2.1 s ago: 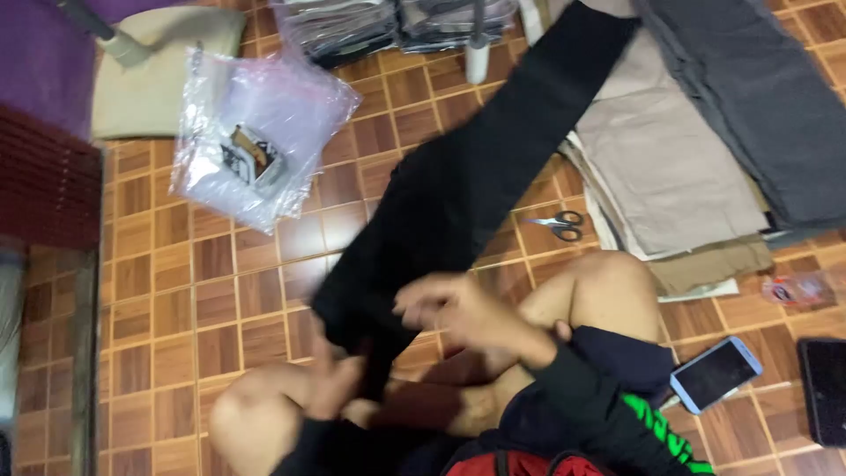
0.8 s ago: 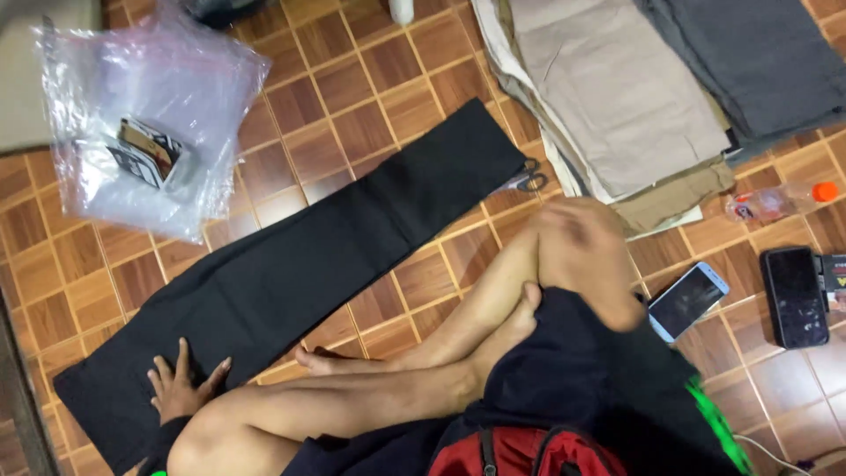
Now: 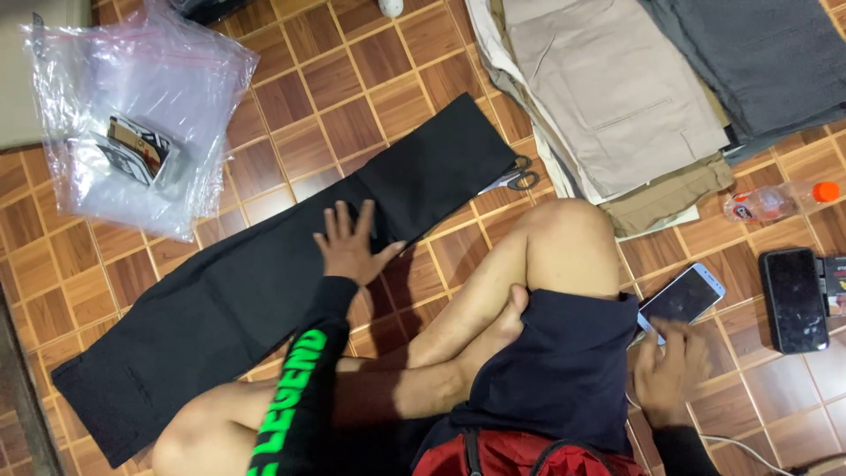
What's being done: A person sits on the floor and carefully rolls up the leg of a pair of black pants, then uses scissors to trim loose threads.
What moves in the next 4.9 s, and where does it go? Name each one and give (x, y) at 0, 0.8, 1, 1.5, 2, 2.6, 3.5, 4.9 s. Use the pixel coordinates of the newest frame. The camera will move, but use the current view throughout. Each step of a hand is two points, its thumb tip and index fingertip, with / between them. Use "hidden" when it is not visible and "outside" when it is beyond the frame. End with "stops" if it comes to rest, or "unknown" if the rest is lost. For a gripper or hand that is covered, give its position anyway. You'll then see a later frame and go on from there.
black pants: (288, 271) (291, 269) (292, 269) (297, 262) (297, 292) (279, 240) (243, 285) (263, 269)
left hand: (403, 245)/(368, 201) (386, 243)/(386, 236) (356, 258)/(355, 231) (198, 357)/(204, 340) (141, 434)/(132, 407) (107, 262)/(35, 268) (348, 272)/(326, 237) (341, 260)/(316, 239)
right hand: (653, 333)/(655, 321) (431, 226)/(422, 207) (443, 209)/(433, 204) (465, 200)/(457, 192) (510, 163)/(495, 154) (429, 74)/(437, 55) (386, 220)/(404, 215) (402, 236)/(398, 227)

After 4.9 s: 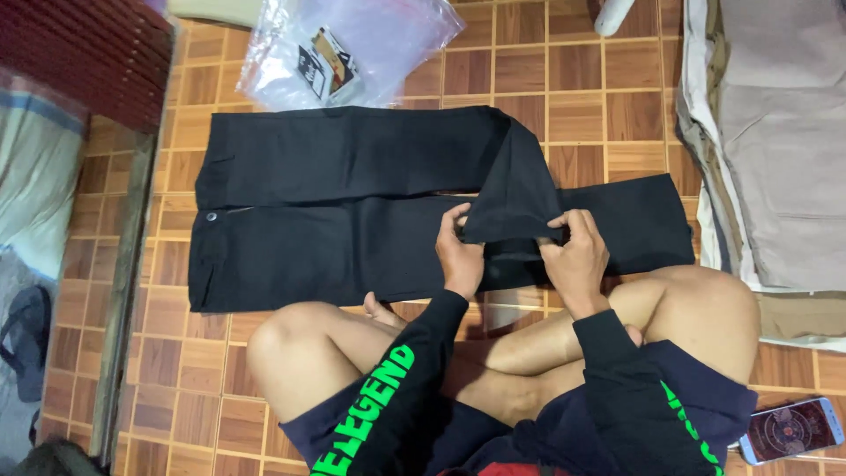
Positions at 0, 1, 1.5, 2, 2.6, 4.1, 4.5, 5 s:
black pants: (410, 212) (411, 190) (410, 191) (412, 198) (406, 202) stops
left hand: (480, 235)/(469, 206) (474, 207)/(480, 203) (492, 207)/(452, 167) (476, 193)/(480, 190) (476, 196)/(478, 204) (497, 193)/(512, 203) (499, 213)/(507, 219) (512, 210)/(506, 174)
right hand: (549, 239)/(555, 228) (580, 208)/(584, 234) (543, 220)/(540, 202) (553, 223)/(554, 197) (545, 206)/(543, 210) (541, 225)/(547, 236) (544, 209)/(556, 181) (534, 215)/(538, 212)

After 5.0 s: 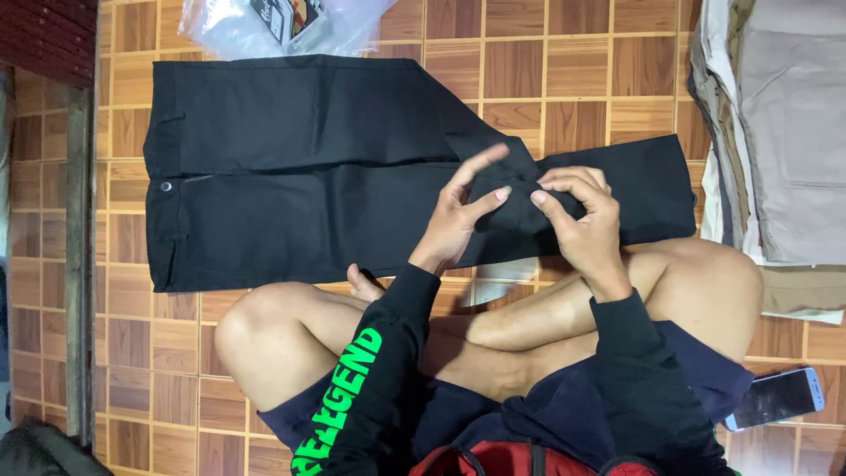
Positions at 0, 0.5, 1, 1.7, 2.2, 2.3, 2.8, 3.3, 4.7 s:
left hand: (508, 190)/(501, 146) (516, 199)/(513, 184) (515, 196)/(521, 196) (512, 197)/(509, 185) (515, 199)/(512, 187) (517, 197)/(512, 188) (517, 200)/(513, 191) (524, 209)/(522, 199) (522, 204)/(519, 192)

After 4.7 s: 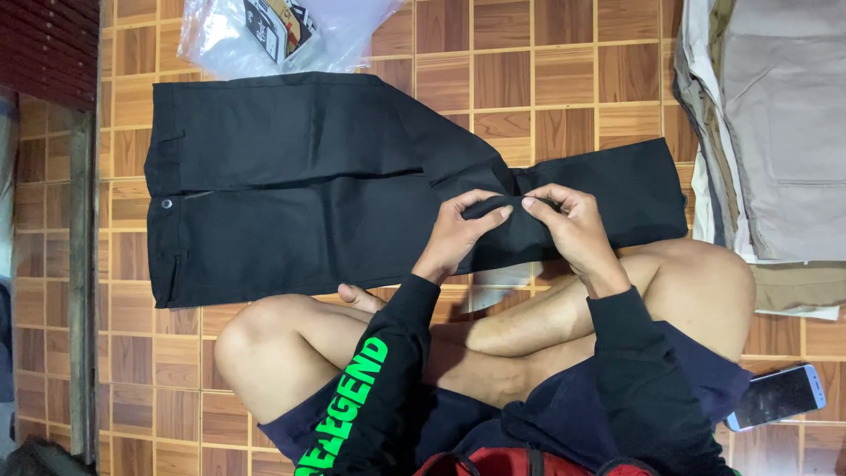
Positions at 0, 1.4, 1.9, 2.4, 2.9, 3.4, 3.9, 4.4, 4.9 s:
black pants: (378, 189) (378, 189) (378, 189) (377, 192) (384, 193) (385, 191) (387, 189) (409, 184) (409, 184)
left hand: (511, 209)/(508, 197) (515, 201)/(510, 198) (516, 206)/(511, 199) (496, 196)/(500, 210) (504, 202)/(509, 216) (507, 205)/(511, 214) (510, 200)/(511, 203) (507, 196)/(511, 204) (516, 212)/(517, 200)
right hand: (525, 202)/(520, 198) (517, 206)/(513, 200) (520, 205)/(516, 199) (671, 301)/(654, 337) (721, 427)/(729, 408) (682, 318)/(678, 310) (516, 214)/(512, 206) (526, 208)/(520, 190) (530, 210)/(524, 192)

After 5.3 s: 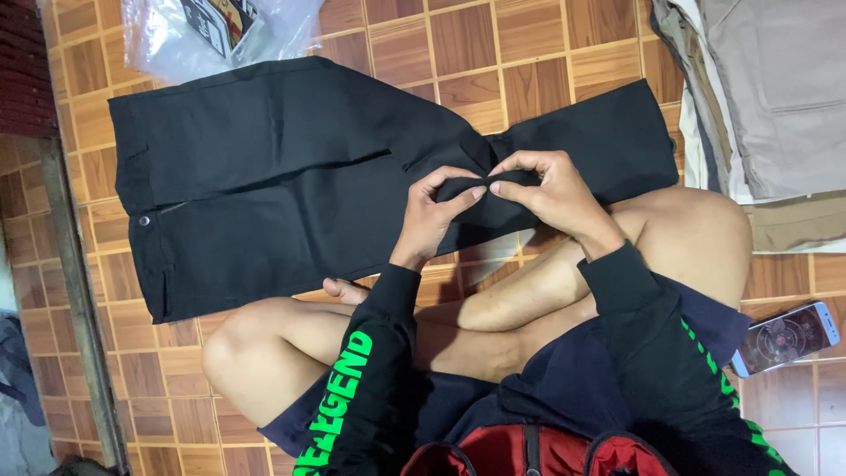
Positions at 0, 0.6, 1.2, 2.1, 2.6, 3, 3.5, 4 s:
black pants: (360, 173) (358, 172) (356, 173) (342, 177) stops
left hand: (485, 188)/(479, 169) (474, 182)/(475, 171) (478, 191)/(476, 172) (465, 200)/(456, 199) (470, 182)/(475, 175) (486, 197)/(482, 176) (480, 194)/(476, 181) (466, 187)/(471, 173)
right hand: (490, 191)/(486, 175) (490, 191)/(483, 175) (489, 193)/(485, 176) (514, 160)/(520, 151) (502, 169)/(496, 169) (501, 166)/(496, 172) (487, 193)/(488, 176) (490, 214)/(483, 218)

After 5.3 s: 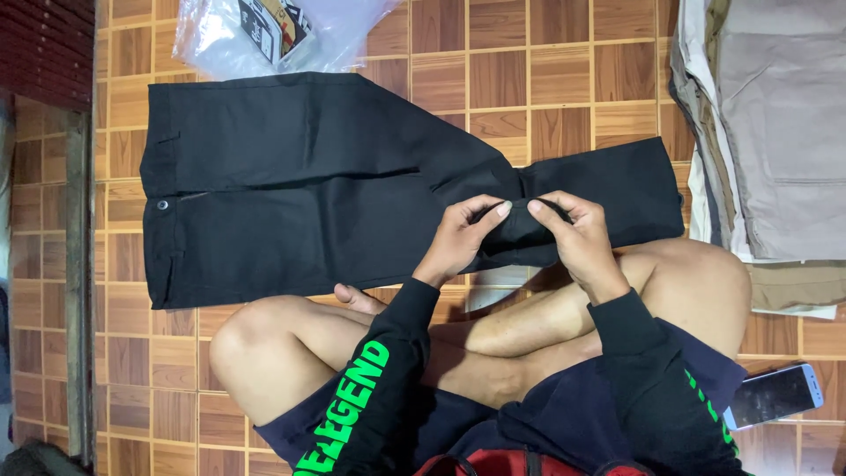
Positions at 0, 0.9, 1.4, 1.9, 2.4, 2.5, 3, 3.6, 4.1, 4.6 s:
left hand: (508, 208)/(514, 205) (509, 208)/(514, 199) (504, 203)/(512, 207) (501, 235)/(514, 199) (485, 195)/(483, 189) (485, 197)/(483, 191) (491, 196)/(496, 190) (492, 202)/(481, 199) (482, 194)/(476, 192) (486, 205)/(469, 171)
right hand: (531, 202)/(526, 204) (534, 199)/(528, 201) (533, 200)/(526, 202) (563, 189)/(558, 175) (553, 198)/(560, 205) (550, 196)/(554, 206) (554, 191)/(553, 197) (552, 191)/(556, 194) (553, 191)/(557, 195) (562, 186)/(564, 191)

